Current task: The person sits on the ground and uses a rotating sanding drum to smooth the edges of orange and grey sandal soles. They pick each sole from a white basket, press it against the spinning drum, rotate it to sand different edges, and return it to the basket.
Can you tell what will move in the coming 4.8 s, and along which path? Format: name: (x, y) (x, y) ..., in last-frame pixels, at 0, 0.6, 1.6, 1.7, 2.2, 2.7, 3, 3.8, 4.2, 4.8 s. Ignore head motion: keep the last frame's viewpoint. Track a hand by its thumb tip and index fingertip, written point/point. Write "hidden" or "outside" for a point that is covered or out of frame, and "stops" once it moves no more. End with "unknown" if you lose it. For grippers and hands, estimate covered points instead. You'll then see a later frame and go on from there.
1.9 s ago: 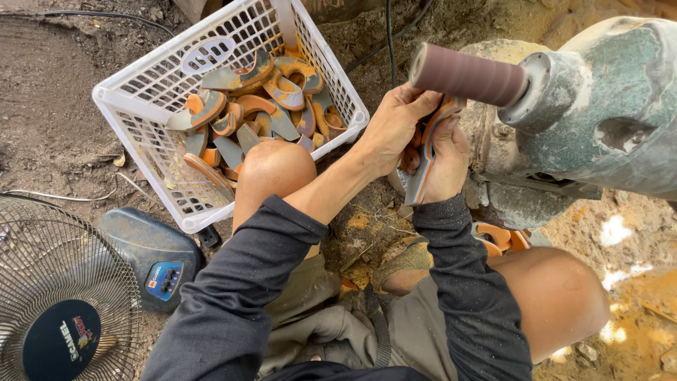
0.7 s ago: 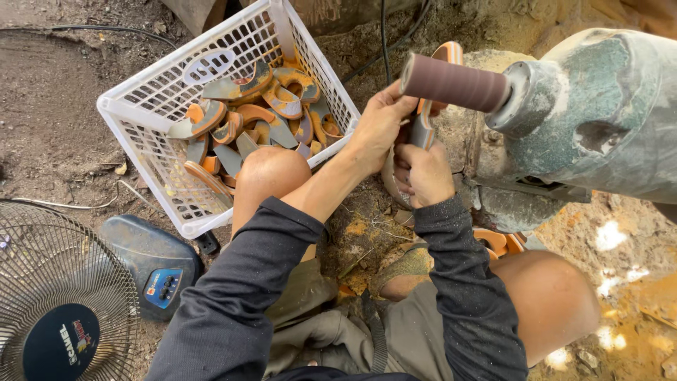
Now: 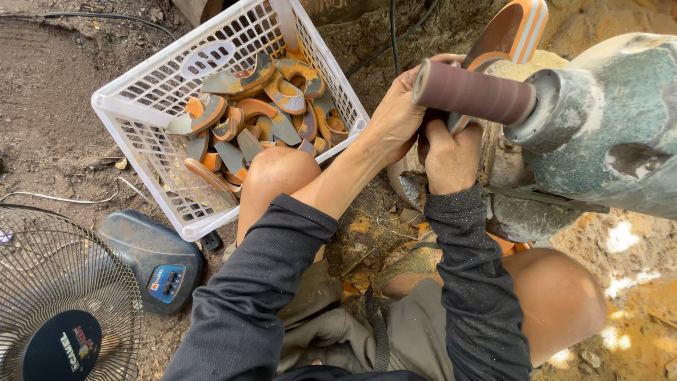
curved orange and grey layered sole piece: (478, 66) (487, 58) (464, 113) (461, 117) (453, 124) (446, 138) (448, 127) (450, 128) (453, 122) (463, 119)
left hand: (451, 81)/(463, 64) (455, 84)/(461, 88) (444, 98)/(450, 88) (444, 95)/(453, 94) (436, 111)/(448, 105) (434, 117)/(445, 118) (437, 106)/(452, 101) (432, 112)/(449, 106) (439, 95)/(458, 93) (452, 80)/(458, 85)
right hand: (432, 120)/(426, 131) (436, 127)/(435, 135) (445, 143)/(464, 156) (447, 149)/(463, 159) (443, 157)/(459, 171) (453, 174)/(464, 177) (454, 165)/(455, 161) (458, 171)/(459, 158) (456, 160)/(456, 156) (450, 144)/(448, 140)

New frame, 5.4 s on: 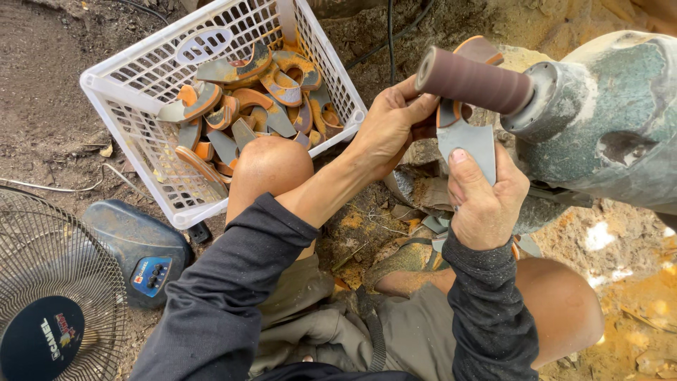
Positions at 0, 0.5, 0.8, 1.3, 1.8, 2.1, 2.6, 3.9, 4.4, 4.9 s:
curved orange and grey layered sole piece: (452, 116) (432, 136) (451, 116) (465, 111) (454, 116) (442, 139) (466, 106) (452, 104) (450, 111) (454, 104)
left hand: (437, 91)/(453, 85) (414, 119)/(426, 124) (432, 97)/(449, 90) (452, 72)/(456, 74) (435, 99)/(449, 86) (423, 126)/(423, 132) (442, 89)/(453, 85) (450, 4)/(477, 5) (457, 29)/(476, 40) (453, 3)/(475, 5)
right hand: (458, 154)/(459, 147) (458, 181)/(450, 172) (462, 153)/(457, 148) (449, 129)/(451, 125) (465, 156)/(463, 150) (472, 179)/(466, 167) (463, 135)/(471, 124) (467, 128)/(445, 112) (452, 143)/(435, 127) (467, 122)/(444, 103)

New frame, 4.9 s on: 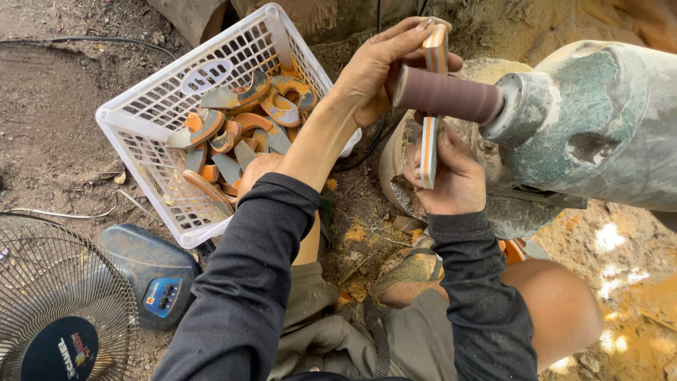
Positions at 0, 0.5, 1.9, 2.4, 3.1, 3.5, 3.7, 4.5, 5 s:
curved orange and grey layered sole piece: (432, 119) (434, 122) (433, 147) (430, 123) (431, 149) (422, 154) (422, 148) (421, 157) (431, 110)
left hand: (420, 29)/(443, 29) (421, 42)/(441, 45) (424, 84)/(452, 98) (419, 46)/(435, 44) (430, 93)/(448, 108) (427, 103)/(441, 108) (429, 100)/(439, 103) (422, 114)/(437, 106) (411, 102)/(425, 98)
right hand: (445, 134)/(423, 118) (444, 145)/(425, 127) (424, 173)/(409, 152) (434, 145)/(419, 117) (423, 184)/(412, 160) (439, 146)/(408, 161) (443, 136)/(409, 155) (439, 151)/(405, 168) (398, 138)/(402, 146)

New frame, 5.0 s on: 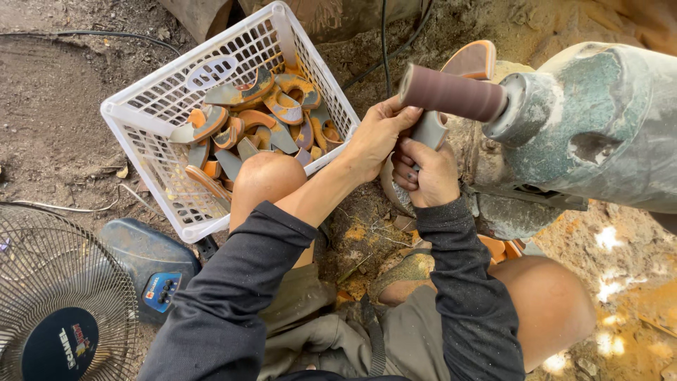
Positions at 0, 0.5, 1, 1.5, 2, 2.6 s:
curved orange and grey layered sole piece: (438, 114) (478, 66) (478, 67) (474, 67) (455, 67) (450, 71)
left hand: (419, 106)/(432, 102) (441, 85)/(451, 81) (442, 82)/(450, 84) (431, 98)/(441, 94) (432, 102)/(440, 108) (438, 96)/(443, 98)
right hand: (405, 141)/(408, 149) (412, 119)/(415, 129) (411, 117)/(412, 126) (411, 129)/(415, 137) (415, 139)/(413, 130) (435, 137)/(435, 127)

